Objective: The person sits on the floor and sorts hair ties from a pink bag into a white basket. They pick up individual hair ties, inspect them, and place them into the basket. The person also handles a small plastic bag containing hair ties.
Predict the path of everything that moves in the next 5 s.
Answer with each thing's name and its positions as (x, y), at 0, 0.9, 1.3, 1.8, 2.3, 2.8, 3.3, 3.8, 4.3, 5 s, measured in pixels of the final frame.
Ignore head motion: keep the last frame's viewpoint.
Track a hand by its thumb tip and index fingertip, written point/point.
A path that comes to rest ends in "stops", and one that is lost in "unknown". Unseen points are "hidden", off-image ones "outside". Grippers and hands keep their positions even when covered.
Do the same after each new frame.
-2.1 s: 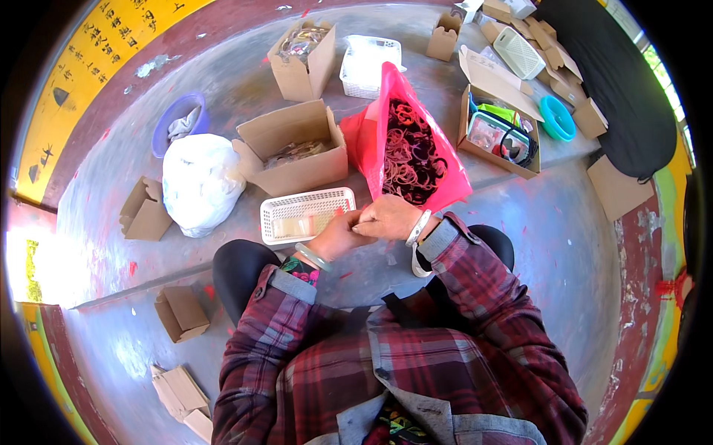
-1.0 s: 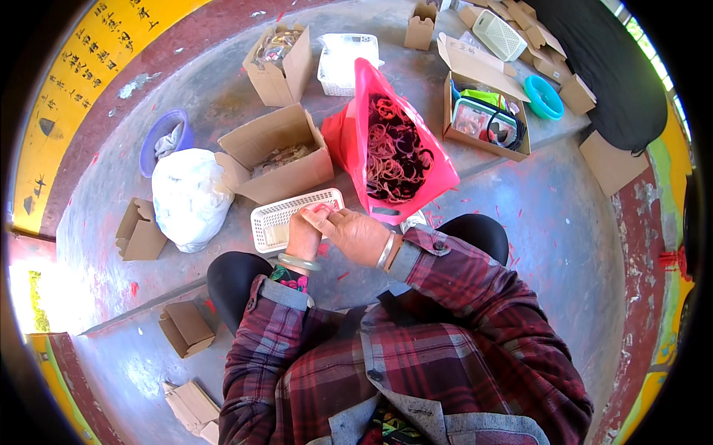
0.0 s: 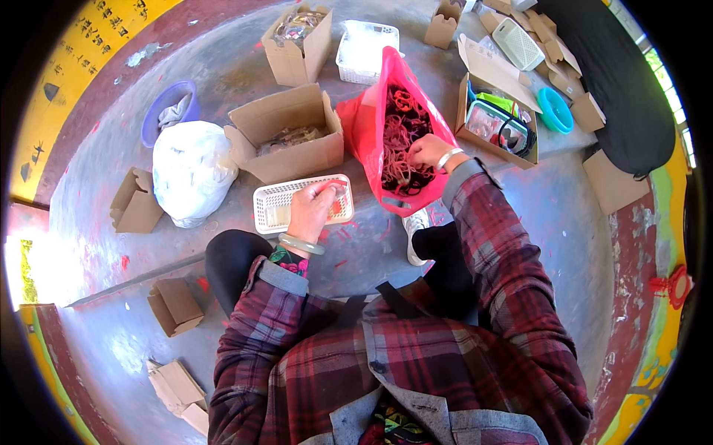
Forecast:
small clear plastic bag: (333, 197) (338, 198) (338, 198) (345, 201) (341, 199) (337, 193) (340, 199) (344, 202) (350, 204) (354, 207)
pink hair tie with bead: hidden (419, 146) (411, 134) (384, 162) (365, 184) (354, 172) (360, 161) (354, 183) (356, 194) (357, 188)
left hand: (333, 188)/(340, 187) (337, 190)/(343, 189) (336, 191)/(342, 187) (346, 196)/(360, 194) (341, 194)/(354, 188) (332, 184)/(343, 177) (340, 191)/(348, 188) (347, 198)/(349, 201) (352, 203)/(354, 205) (352, 193)/(364, 195)
right hand: (409, 161)/(411, 161) (416, 137)/(416, 140) (422, 119)/(421, 123) (402, 148)/(393, 154) (369, 166)/(363, 175) (357, 184)/(352, 179) (366, 175)/(360, 164) (364, 191)/(358, 186) (364, 194)/(360, 189) (364, 193)/(364, 189)

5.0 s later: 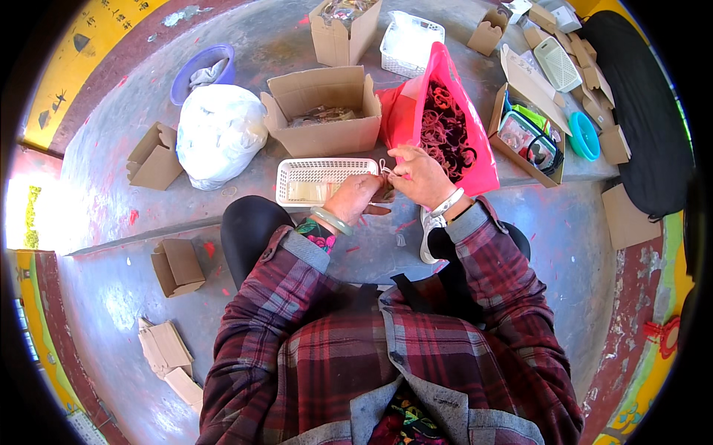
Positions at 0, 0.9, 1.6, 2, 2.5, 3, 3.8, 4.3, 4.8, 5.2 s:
small clear plastic bag: (381, 192) (382, 193) (384, 195) (384, 193) (387, 195) (385, 194) (356, 146) (339, 153) stops
pink hair tie with bead: (388, 174) (388, 178) (388, 178) (388, 178) (392, 182) (394, 185) (386, 151) (357, 164) (364, 168) (364, 168)
left hand: (381, 178)/(392, 182) (389, 188)/(394, 185) (389, 191)/(395, 189) (389, 197)/(391, 194) (395, 195)/(397, 190) (396, 199)/(399, 191) (366, 152)/(376, 135) (321, 129)/(354, 134) (336, 136)/(369, 144) (346, 137)/(369, 142)
right hand: (394, 180)/(394, 176) (395, 189)/(399, 191) (392, 178)/(395, 190) (398, 187)/(397, 185) (400, 192)/(396, 188) (398, 199)/(390, 193) (396, 143)/(379, 146) (381, 191)/(372, 185) (383, 193)/(362, 172) (382, 189)/(361, 174)

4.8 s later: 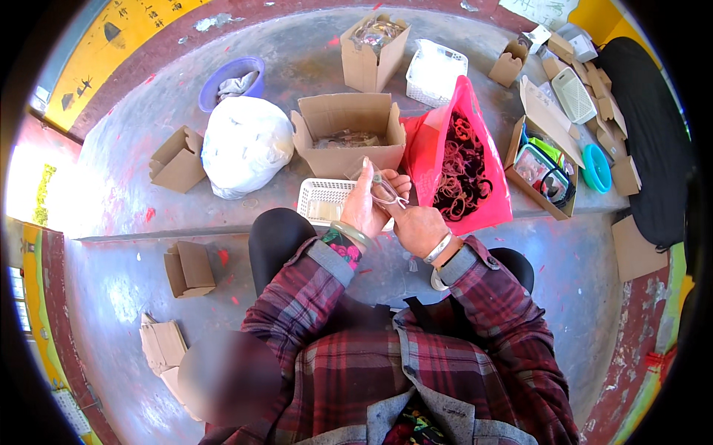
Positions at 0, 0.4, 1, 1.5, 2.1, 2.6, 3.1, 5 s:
small clear plastic bag: (370, 180) (367, 178) (361, 175) (360, 173) (369, 174) (366, 175) (402, 204) (409, 182)
pink hair tie with bead: (387, 194) (387, 193) (378, 188) (376, 184) (376, 179) (376, 182) (402, 202) (410, 190)
left hand: (363, 161)/(393, 171) (373, 163)/(394, 169) (363, 161)/(379, 163) (365, 161)/(385, 164) (377, 168)/(398, 173) (371, 163)/(390, 162) (416, 205)/(425, 203) (401, 194)/(407, 191)
right hand: (402, 219)/(384, 198) (402, 215)/(383, 199) (397, 211)/(388, 193) (393, 210)/(387, 196) (396, 218)/(383, 187) (413, 188)/(410, 178) (406, 195)/(401, 196) (416, 190)/(414, 188)

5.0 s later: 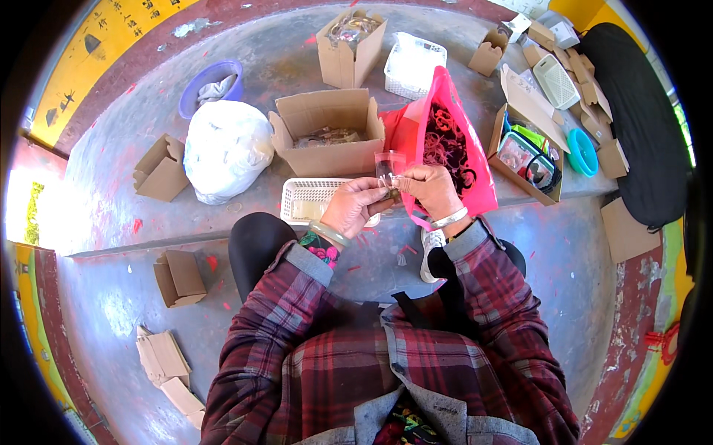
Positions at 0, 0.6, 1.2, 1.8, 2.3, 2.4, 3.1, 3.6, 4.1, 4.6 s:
small clear plastic bag: (389, 176) (388, 174) (384, 180) (368, 177) (377, 181) (378, 181) (380, 181) (378, 180) (374, 180) (379, 187)
pink hair tie with bead: (390, 184) (388, 185) (387, 187) (374, 185) (380, 189) stops
left hand: (381, 189)/(387, 186) (374, 182)/(384, 185) (376, 179)/(386, 182) (361, 170)/(370, 178) (369, 177)/(378, 182) (369, 178)/(379, 183) (370, 179)/(381, 182) (364, 174)/(377, 177) (359, 172)/(372, 175) (371, 180)/(381, 182)
right hand: (396, 183)/(394, 181) (396, 180)/(392, 181) (395, 179)/(391, 180) (385, 197)/(385, 200) (386, 201)/(389, 202) (386, 200)/(387, 202) (386, 199)/(384, 194) (391, 191)/(388, 194) (389, 192)/(391, 196) (390, 188)/(389, 186)

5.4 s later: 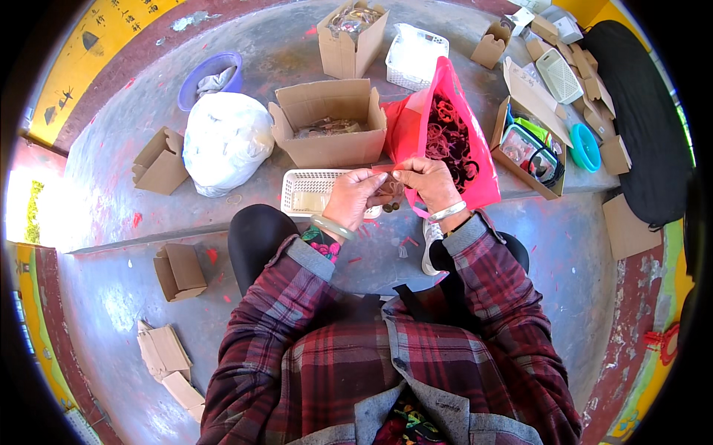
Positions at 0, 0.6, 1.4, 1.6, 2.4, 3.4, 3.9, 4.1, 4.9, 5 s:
small clear plastic bag: (388, 189) (384, 187) (381, 201) (383, 203) (380, 213) (379, 212) (378, 211) (380, 211) stops
pink hair tie with bead: (390, 195) (384, 192) (382, 208) (382, 210) (379, 218) (378, 217) (377, 217) (379, 215) (380, 211) (382, 211)
left hand: (380, 176)/(388, 176) (377, 174)/(384, 176) (384, 187)/(394, 182) (385, 191)/(394, 188) (380, 206)/(386, 206) (380, 204)/(386, 203) (378, 203)/(385, 203) (378, 202)/(384, 202) (382, 196)/(391, 194) (383, 196)/(390, 195)
right hand: (395, 173)/(394, 175) (410, 159)/(407, 161) (394, 186)/(391, 179) (394, 189)/(393, 184) (390, 203)/(392, 202) (390, 199)/(390, 196) (388, 199)/(390, 196) (388, 197)/(393, 195) (390, 190)/(395, 190) (390, 191)/(394, 191)

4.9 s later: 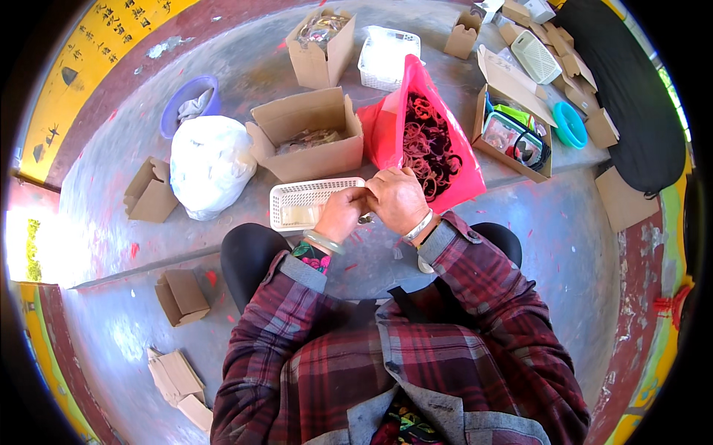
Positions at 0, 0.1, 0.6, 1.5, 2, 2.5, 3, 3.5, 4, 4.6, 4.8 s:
small clear plastic bag: (365, 211) (367, 212) (367, 210) (367, 207) (368, 208) (387, 207) (370, 202) (371, 199) (374, 202) stops
pink hair tie with bead: (365, 217) (367, 216) (367, 215) (370, 211) (369, 212) (388, 211) (372, 206) (373, 204) (376, 206) stops
red adhesive backing strip: hidden hidden (368, 189) (513, 187) hidden hidden hidden hidden hidden hidden hidden
left hand: (367, 201)/(375, 198) (367, 202)/(375, 200) (368, 198)/(371, 197) (361, 190)/(371, 189) (360, 192)/(370, 189) (363, 190)/(374, 189) (357, 184)/(369, 180) stops
right hand: (372, 195)/(377, 195) (372, 196)/(377, 196) (372, 196)/(376, 195) (519, 187)/(516, 185) (534, 253)/(531, 243) (527, 286)/(528, 285) (424, 182)/(419, 174) (380, 184)/(376, 185) (383, 185)/(376, 178) stops

